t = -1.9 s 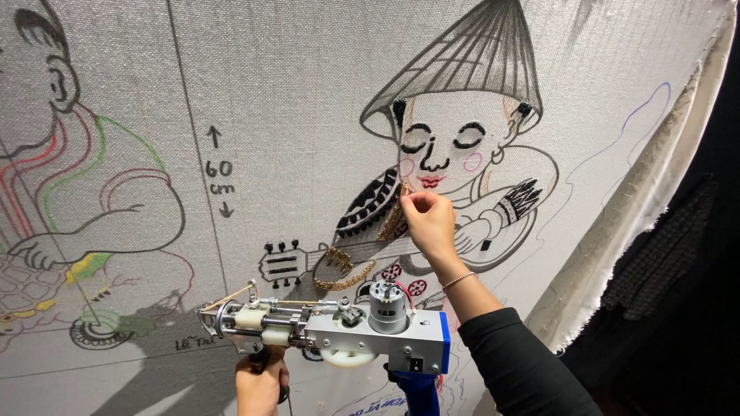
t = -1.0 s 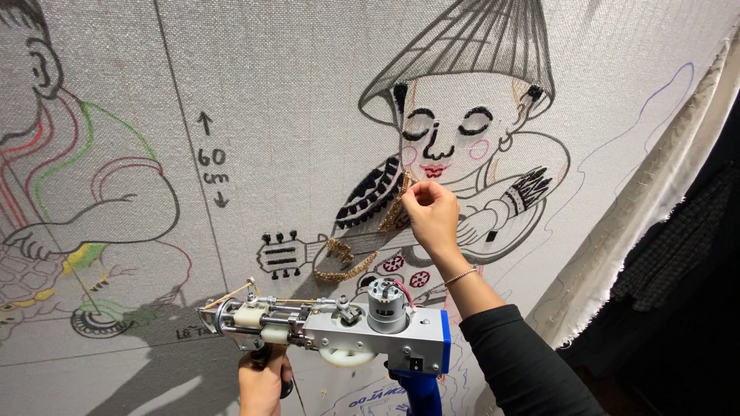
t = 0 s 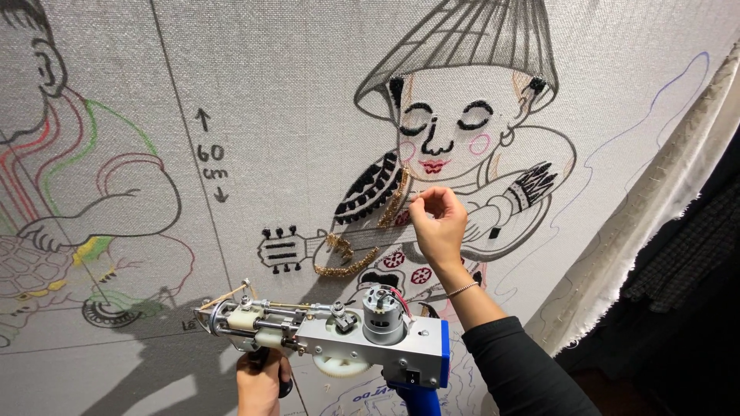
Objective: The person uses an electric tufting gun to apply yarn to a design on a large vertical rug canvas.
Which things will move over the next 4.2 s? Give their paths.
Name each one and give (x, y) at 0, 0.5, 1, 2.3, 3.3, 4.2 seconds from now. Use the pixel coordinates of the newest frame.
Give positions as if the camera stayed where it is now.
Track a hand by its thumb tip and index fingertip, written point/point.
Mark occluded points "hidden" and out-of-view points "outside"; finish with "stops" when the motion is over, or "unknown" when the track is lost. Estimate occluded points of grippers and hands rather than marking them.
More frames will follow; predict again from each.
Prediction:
silver and blue electric tufting gun: (339, 336) (333, 344) (332, 348) (335, 354) (508, 333) (508, 323)
left hand: (280, 348)/(283, 359) (278, 356)/(280, 361) (276, 359)/(279, 365) (275, 355)/(279, 373) (435, 305)/(433, 306) (437, 299)/(438, 299)
right hand: (416, 198)/(420, 198) (408, 209)/(409, 206) (397, 208)/(399, 198) (388, 254)/(391, 233) (532, 398)/(518, 388) (530, 381)/(515, 385)

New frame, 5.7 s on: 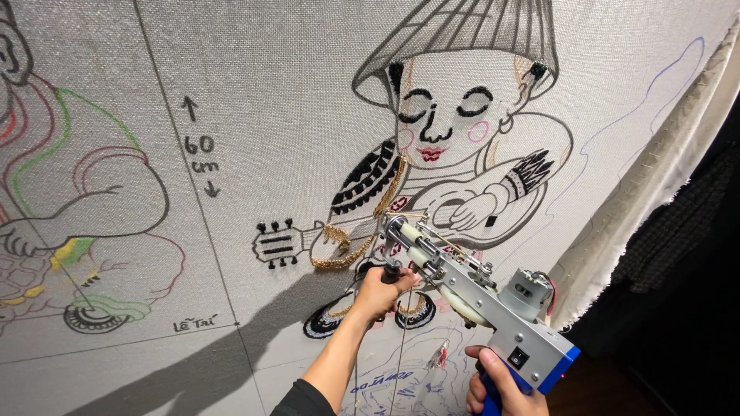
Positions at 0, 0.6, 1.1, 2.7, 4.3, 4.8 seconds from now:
silver and blue electric tufting gun: (476, 300) (450, 284) (449, 279) (486, 299) hidden (509, 289)
left hand: (416, 278)/(413, 280) (394, 261)/(394, 266) (396, 250)/(394, 262) (426, 271)/(422, 263) (387, 216)/(375, 222) (445, 270)/(439, 258)
right hand: (480, 348)/(469, 355) (439, 343)/(433, 346) (439, 332)/(431, 338) unknown

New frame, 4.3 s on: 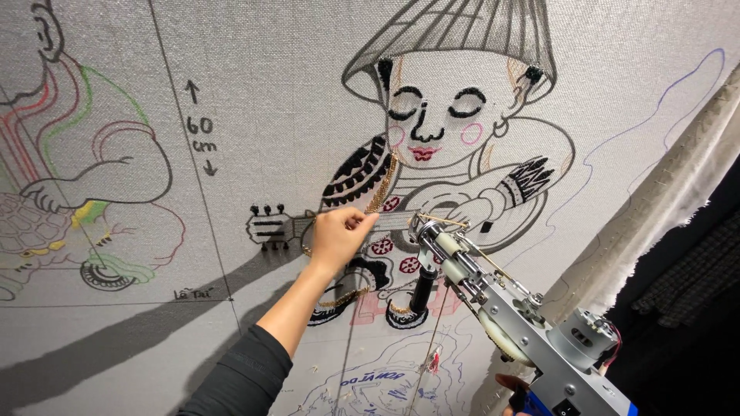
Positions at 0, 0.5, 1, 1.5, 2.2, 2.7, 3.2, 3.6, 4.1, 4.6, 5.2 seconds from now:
silver and blue electric tufting gun: hidden (496, 303) (491, 296) (490, 293) (479, 283) (445, 272) (445, 273) (448, 271) (450, 269) (450, 267) (455, 264)
left hand: (375, 215)/(364, 221) (432, 276)/(430, 264) (428, 266)/(427, 265) (430, 269)/(430, 272) (425, 257)/(419, 256) (414, 245)/(410, 249) (413, 243)/(405, 251) (413, 241)/(409, 245) (409, 235)/(411, 236) (408, 235)/(406, 230) (411, 230)/(412, 224)

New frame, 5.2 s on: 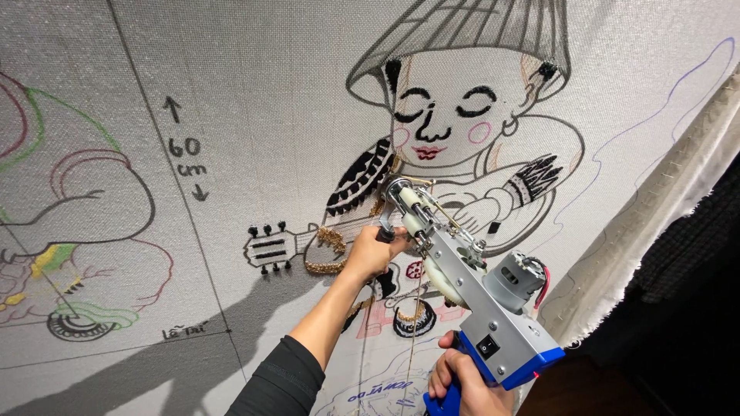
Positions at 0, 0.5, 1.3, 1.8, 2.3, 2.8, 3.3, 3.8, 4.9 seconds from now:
silver and blue electric tufting gun: (459, 275) (459, 271) (477, 272) (550, 303) (494, 323) (323, 319) (304, 340) (311, 336) (316, 345)
left hand: (409, 241)/(408, 233) (412, 238)/(410, 230) (419, 234)/(416, 243) (470, 266)/(461, 267) (415, 301)/(418, 307) (272, 352)/(279, 352) (248, 373)/(245, 371) (257, 370)/(256, 369) (259, 375)/(257, 375)
right hand: (448, 352)/(444, 341) (450, 348)/(445, 335) (476, 353)/(468, 334) unknown

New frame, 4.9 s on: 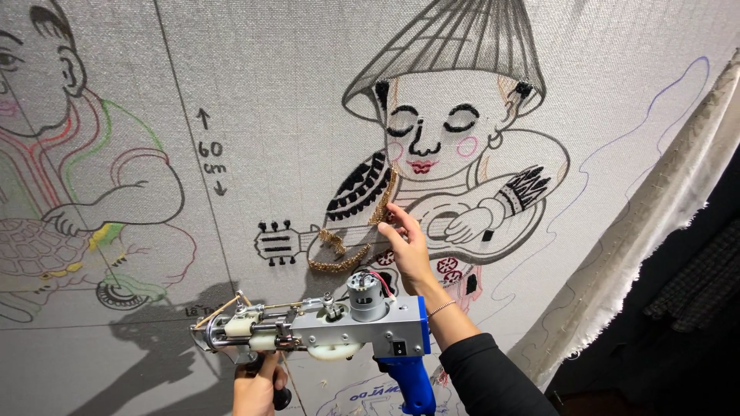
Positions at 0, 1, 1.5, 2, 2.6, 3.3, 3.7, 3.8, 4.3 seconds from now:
silver and blue electric tufting gun: (328, 330) (337, 337) (340, 334) (341, 338) (342, 338) (341, 342) stops
right hand: (381, 227)/(387, 207) (381, 226)/(390, 202) (395, 231)/(400, 209) (393, 206)/(396, 208) (395, 218)/(399, 216) (396, 219)/(397, 213) (391, 221)/(394, 209) stops

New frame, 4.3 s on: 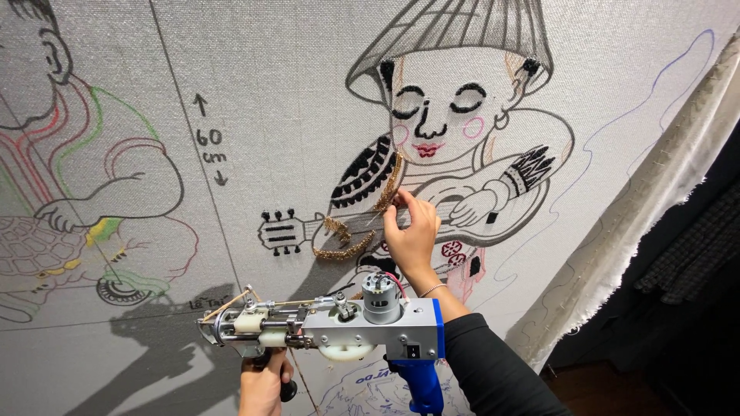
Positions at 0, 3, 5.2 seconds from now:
silver and blue electric tufting gun: (341, 330) (497, 360) (600, 307)
left hand: (285, 341)/(285, 341) (411, 350)/(408, 348) (523, 262)/(517, 254)

